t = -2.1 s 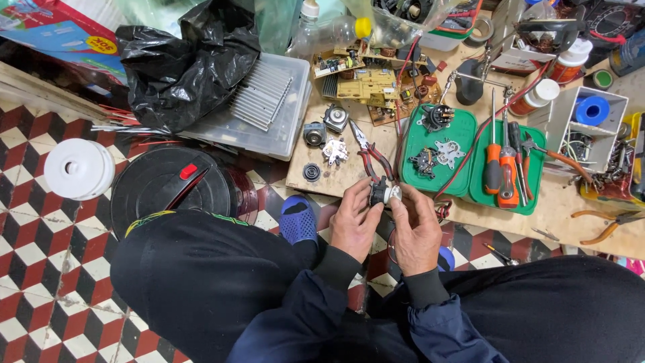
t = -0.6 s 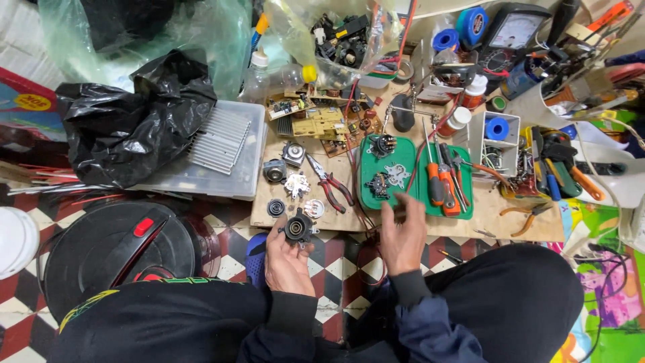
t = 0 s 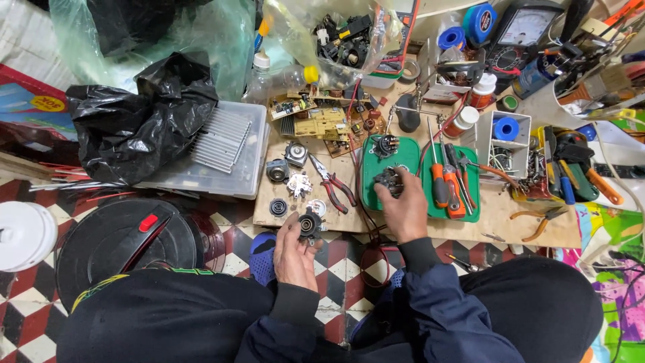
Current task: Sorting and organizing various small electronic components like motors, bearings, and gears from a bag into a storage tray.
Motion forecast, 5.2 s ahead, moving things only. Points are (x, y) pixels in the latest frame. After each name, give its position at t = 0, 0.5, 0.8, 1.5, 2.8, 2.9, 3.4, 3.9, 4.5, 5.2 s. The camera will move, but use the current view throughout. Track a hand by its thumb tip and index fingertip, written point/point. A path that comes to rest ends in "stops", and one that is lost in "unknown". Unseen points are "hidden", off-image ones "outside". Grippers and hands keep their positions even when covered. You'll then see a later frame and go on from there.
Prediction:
black round kettle coupler with metal tabs: (308, 226) (328, 220) (329, 219) (329, 220) (290, 226) (290, 225) (295, 224) (295, 226) (300, 229) (340, 227)
black kettle thermostat switch: (389, 182) (386, 192) (374, 197) (373, 200) (384, 178) stops
kettle thermostat with shiny metal plate: (298, 185) (298, 185) (298, 185) (298, 185) (294, 180) (301, 178) (326, 186) (311, 183) (297, 188) (297, 188)
left hand: (296, 228)/(296, 211) (322, 220)/(314, 208) (321, 220)/(315, 206) (319, 222)/(316, 208) (280, 235)/(276, 224) (279, 234)/(275, 223) (284, 232)/(281, 222) (284, 234)/(281, 223) (288, 237)/(287, 226) (328, 234)/(327, 221)
right hand: (378, 188)/(397, 168) (403, 195)/(393, 190) (393, 200)/(382, 194) (391, 203)/(379, 197) (292, 190)/(302, 166) (298, 188)/(311, 166) (348, 181)/(332, 183) (315, 184)/(315, 171) (333, 206)/(335, 194) (358, 236)/(353, 227)

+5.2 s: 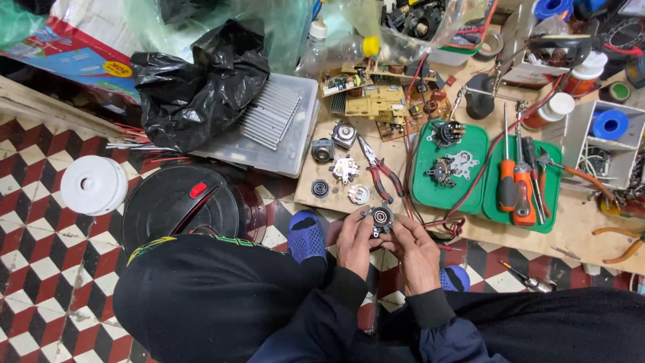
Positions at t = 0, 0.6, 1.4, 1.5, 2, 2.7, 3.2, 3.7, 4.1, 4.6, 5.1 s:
black round kettle coupler with metal tabs: (381, 217) (379, 218) (381, 211) (382, 212) (393, 206) (396, 210) (395, 210) (395, 211) (392, 213) (388, 211) (387, 210)
small black ringed socket: (319, 188) (319, 188) (319, 188) (316, 186) (372, 208) (381, 210) (380, 210) (381, 211) (379, 214) (371, 208) (368, 203)
left hand: (368, 221)/(368, 209) (369, 219)/(367, 206) (336, 194)/(303, 180) (328, 191)/(310, 179) (379, 221)/(372, 182) (391, 224)/(378, 182) (390, 225)/(380, 194) (393, 226)/(385, 197) (387, 230)/(381, 187) (388, 221)/(369, 179) (363, 201)/(365, 185)
right hand: (399, 228)/(395, 218) (392, 231)/(394, 221) (393, 230)/(393, 217) (394, 230)/(394, 218) (402, 217)/(402, 202) (406, 219)/(406, 206) (402, 221)/(402, 207) stops

